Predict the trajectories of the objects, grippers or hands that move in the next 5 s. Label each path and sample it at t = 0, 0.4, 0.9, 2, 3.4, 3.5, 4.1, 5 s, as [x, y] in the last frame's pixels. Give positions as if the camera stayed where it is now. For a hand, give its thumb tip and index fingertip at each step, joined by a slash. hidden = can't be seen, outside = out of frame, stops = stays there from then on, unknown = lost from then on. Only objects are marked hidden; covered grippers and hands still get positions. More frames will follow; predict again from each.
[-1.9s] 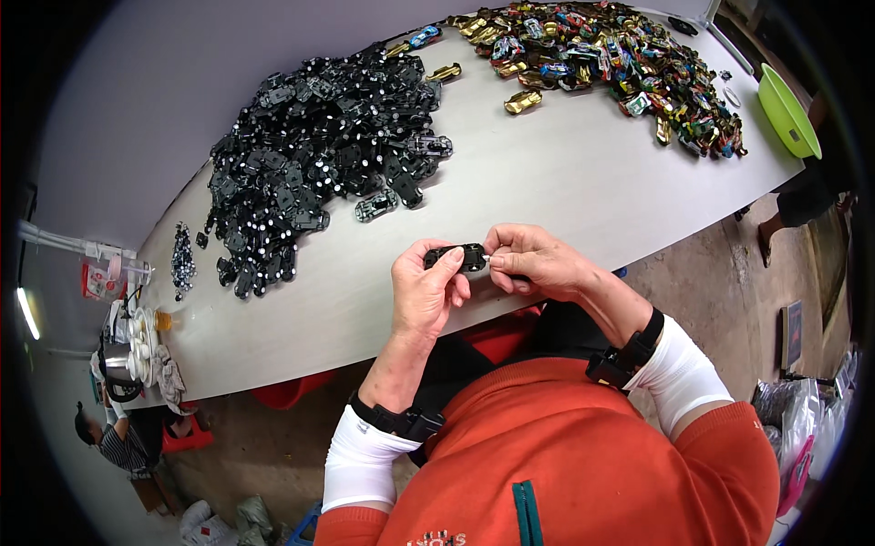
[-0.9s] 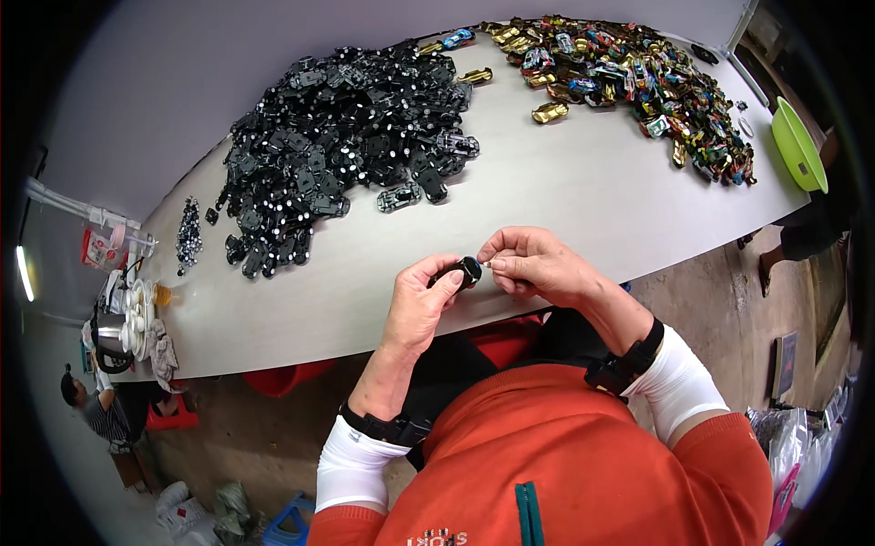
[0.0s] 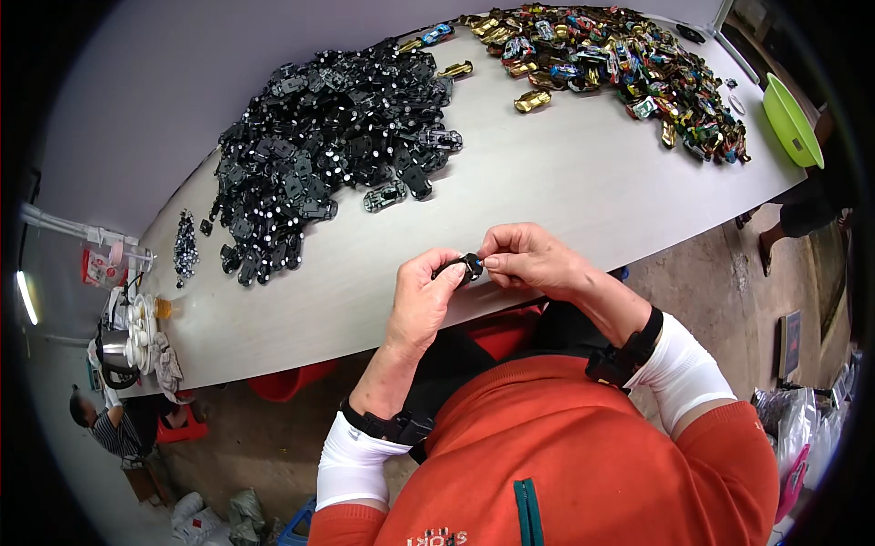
assembled toy car with black underside: [461, 269] [501, 359] hidden hidden hidden hidden hidden hidden
small black-handled tool: [503, 274] [569, 203] hidden hidden [492, 221] [492, 224] [490, 226] hidden
black toy car chassis: [386, 197] [386, 197] [386, 197] [447, 232] [418, 243] [424, 244] [422, 245] [439, 256]
gold and blue toy car shell: [532, 101] [532, 101] [533, 105] [546, 145] [455, 224] [455, 228] [453, 231] [439, 253]
left hand: [465, 265]/[471, 264] [497, 348]/[502, 350] [469, 352]/[474, 335] [441, 251]/[436, 222] [411, 251]/[414, 222] [417, 251]/[419, 221] [418, 253]/[419, 221] [444, 265]/[442, 231]
right hand: [486, 262]/[482, 265] [560, 177]/[556, 189] [548, 113]/[540, 105] [487, 224]/[471, 185] [461, 235]/[467, 221] [460, 239]/[469, 226] [459, 244]/[468, 227] [461, 274]/[429, 234]

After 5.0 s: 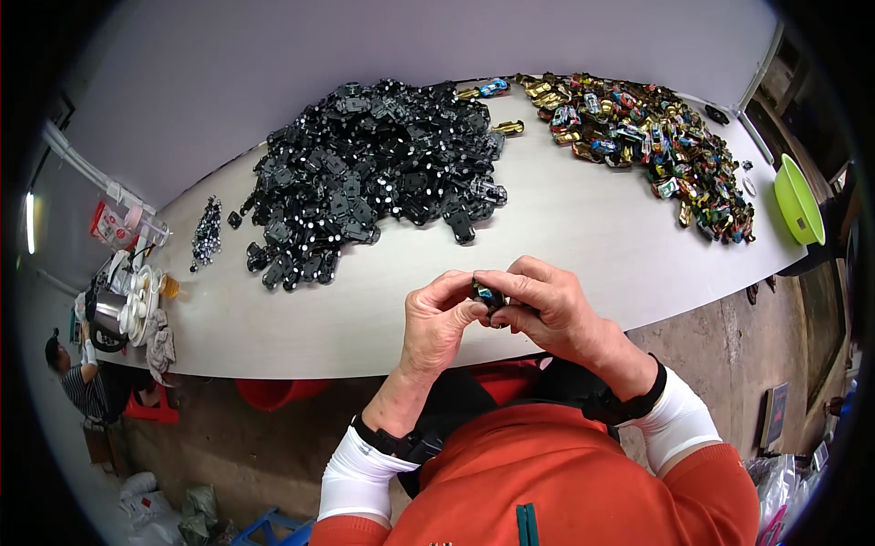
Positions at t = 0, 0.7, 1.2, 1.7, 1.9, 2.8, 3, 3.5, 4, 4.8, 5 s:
small black-handled tool: hidden hidden hidden hidden hidden [537, 316] [526, 304] [518, 312] [515, 312] [509, 314] [521, 317]
black toy car chassis: [485, 298] [494, 308] [504, 307] [512, 308] [505, 319] [493, 312] [482, 303] [474, 303] [480, 301] [480, 292] [489, 320]
gold and blue toy car shell: [488, 295] [495, 305] [508, 306] [516, 306] [504, 314] [496, 300] [488, 292] hidden hidden hidden hidden
left hand: [487, 307]/[487, 276] [501, 316]/[501, 292] [500, 324]/[495, 289] [517, 327]/[504, 290] [499, 323]/[501, 290] [480, 294]/[474, 291] [484, 297]/[477, 293] [470, 293]/[472, 294] [483, 295]/[478, 291] [479, 282]/[489, 279] [489, 314]/[498, 311]
right hand: [498, 317]/[481, 277] [509, 329]/[486, 288] [514, 323]/[503, 285] [520, 327]/[513, 287] [514, 336]/[509, 297] [505, 332]/[505, 304] [502, 311]/[495, 298] [509, 313]/[498, 299] [505, 306]/[503, 304] [512, 316]/[506, 311] [520, 315]/[513, 311]

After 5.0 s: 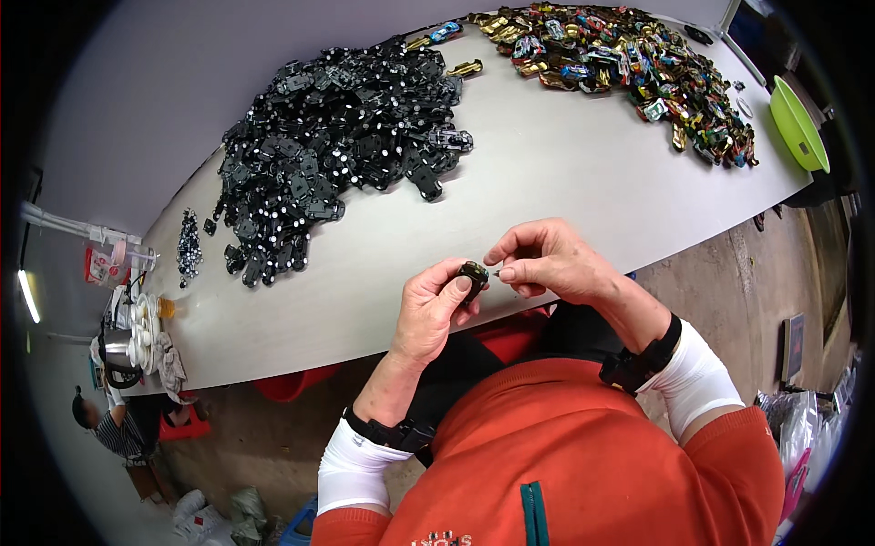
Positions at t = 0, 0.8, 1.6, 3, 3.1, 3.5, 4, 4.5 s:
small black-handled tool: [503, 273] [512, 286] [634, 237] hidden hidden hidden hidden hidden
black toy car chassis: [469, 281] [474, 286] [486, 348] hidden hidden hidden hidden hidden
left hand: [467, 274]/[478, 269] [477, 284]/[487, 283] [499, 323]/[504, 325] [689, 188]/[707, 134] [684, 187]/[700, 133] [620, 164]/[636, 122] [546, 236]/[548, 163] [431, 287]/[398, 229]
right hand: [500, 271]/[494, 267] [500, 281]/[498, 283] [634, 203]/[632, 205] [710, 126]/[708, 118] [705, 124]/[703, 116] [667, 115]/[664, 106] [646, 112]/[644, 101] [661, 116]/[660, 106]

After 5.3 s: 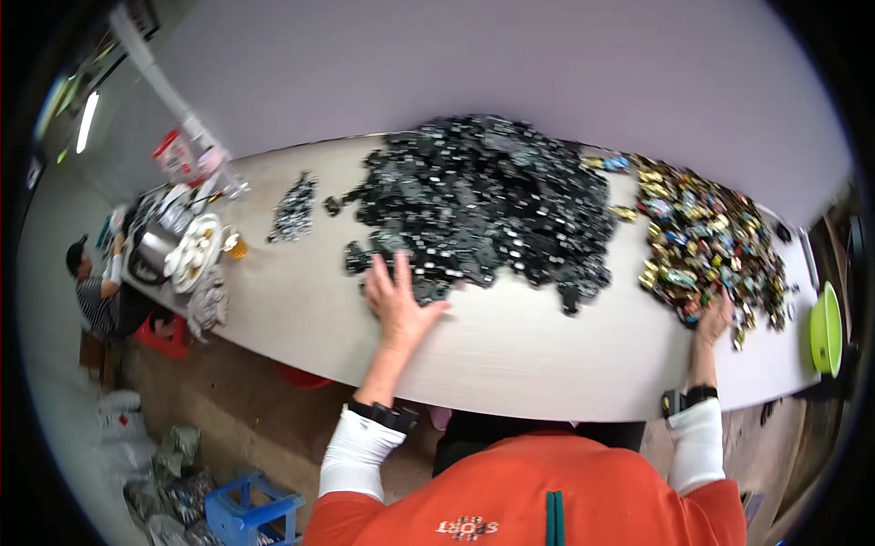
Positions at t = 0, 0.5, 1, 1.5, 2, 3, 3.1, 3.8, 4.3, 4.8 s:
black toy car chassis: [592, 272] [592, 272] [592, 272] [592, 272] [569, 275] [577, 310] [579, 316] [599, 335] [597, 331] [589, 324]
gold and green toy car shell: [649, 274] [649, 274] [649, 274] [649, 274] [649, 274] [639, 270] [643, 270] [626, 315] [617, 309] [612, 312]
left hand: [445, 311]/[404, 259] [493, 306]/[466, 257] [511, 291]/[492, 255] [581, 272]/[585, 260] [573, 279]/[579, 260] [576, 303]/[580, 293] [579, 308]/[583, 298] [598, 331]/[605, 322] [598, 331]/[602, 316] [588, 310]/[594, 309]
right hand: [714, 295]/[717, 282] [706, 287]/[712, 276] [714, 294]/[718, 283] [728, 305]/[723, 297] [611, 288]/[611, 265] [640, 284]/[639, 281] [646, 272]/[643, 274] [637, 296]/[636, 303] [618, 295]/[612, 301] [615, 290]/[613, 303]

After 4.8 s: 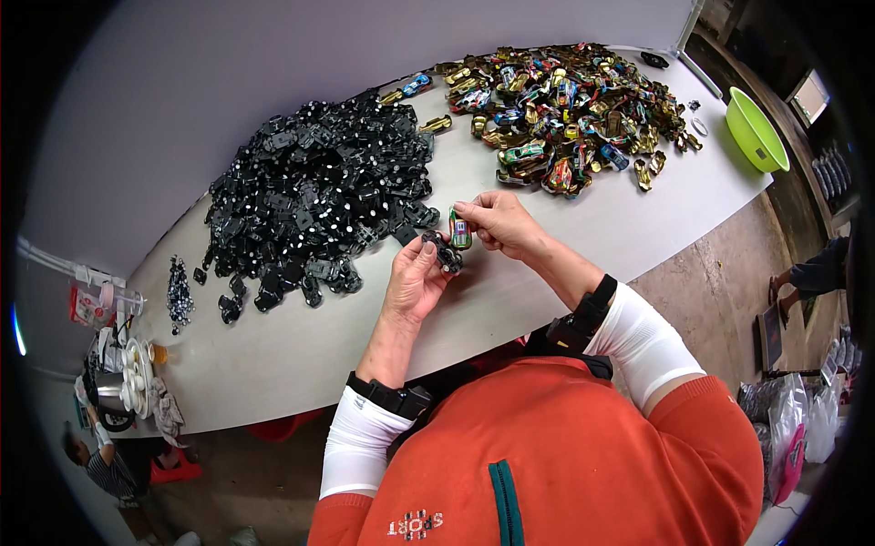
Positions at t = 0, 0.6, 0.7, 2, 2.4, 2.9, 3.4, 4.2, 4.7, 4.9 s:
gold and green toy car shell: [459, 229] [462, 232] [464, 229] [444, 246] [449, 245] [440, 254] hidden hidden hidden hidden
left hand: [432, 241]/[442, 236] [445, 256]/[455, 237] [439, 255]/[450, 236] [447, 261]/[444, 234] [458, 259]/[451, 229] [411, 242]/[416, 252] [426, 248]/[422, 255] [427, 246]/[418, 250] [430, 246]/[420, 249] [435, 245]/[423, 246]
right hand: [457, 204]/[466, 218] [460, 235]/[458, 232] [462, 231]/[459, 227] [456, 272]/[440, 232] [460, 272]/[443, 217] [470, 254]/[456, 254] [462, 263]/[455, 262] [464, 264]/[459, 270] [463, 263]/[458, 270] [462, 265]/[451, 270]

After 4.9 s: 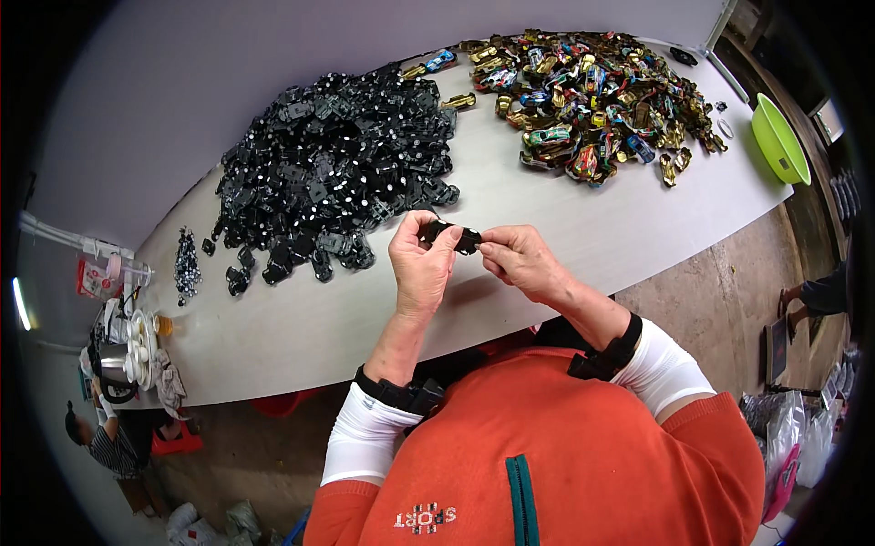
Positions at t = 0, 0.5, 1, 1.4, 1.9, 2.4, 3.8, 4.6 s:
small black-handled tool: [489, 253] [516, 254] [502, 266] [497, 261] [507, 270] [567, 217] [495, 211] hidden
black toy car chassis: [451, 238] [450, 252] [467, 264] [466, 261] [478, 272] hidden hidden hidden
black toy car chassis: [423, 212] [423, 212] [423, 212] [423, 212] [423, 212] [423, 212] [457, 248] [430, 257]
left hand: [454, 223]/[441, 224] [451, 239]/[450, 232] [474, 265]/[477, 260] [477, 263]/[477, 259] [486, 273]/[489, 266] [481, 337]/[483, 333] [434, 240]/[459, 243] [410, 253]/[431, 235]
right hand: [481, 247]/[468, 250] [501, 236]/[492, 243] [489, 253]/[485, 259] [488, 254]/[485, 260] [504, 257]/[499, 267] [571, 195]/[569, 195] [475, 221]/[470, 216] [511, 190]/[520, 179]

